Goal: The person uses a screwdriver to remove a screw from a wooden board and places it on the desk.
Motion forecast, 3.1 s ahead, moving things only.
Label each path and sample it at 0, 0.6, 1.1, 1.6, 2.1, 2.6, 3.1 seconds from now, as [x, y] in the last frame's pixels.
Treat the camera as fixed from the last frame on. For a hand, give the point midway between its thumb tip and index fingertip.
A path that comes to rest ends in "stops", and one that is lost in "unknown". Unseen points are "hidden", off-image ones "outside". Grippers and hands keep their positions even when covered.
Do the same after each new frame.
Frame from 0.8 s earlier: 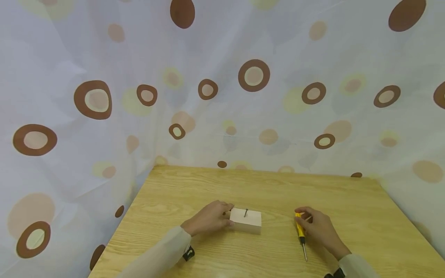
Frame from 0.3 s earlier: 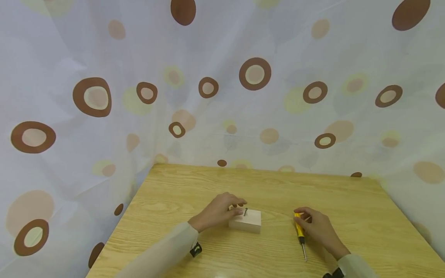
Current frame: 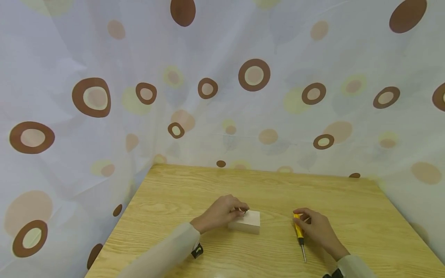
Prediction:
small dark metal screw: [245, 212] hidden hidden hidden [212, 213] hidden hidden
left hand: [251, 209] [252, 209] [253, 209] [240, 205] [222, 206] [211, 213] [207, 217]

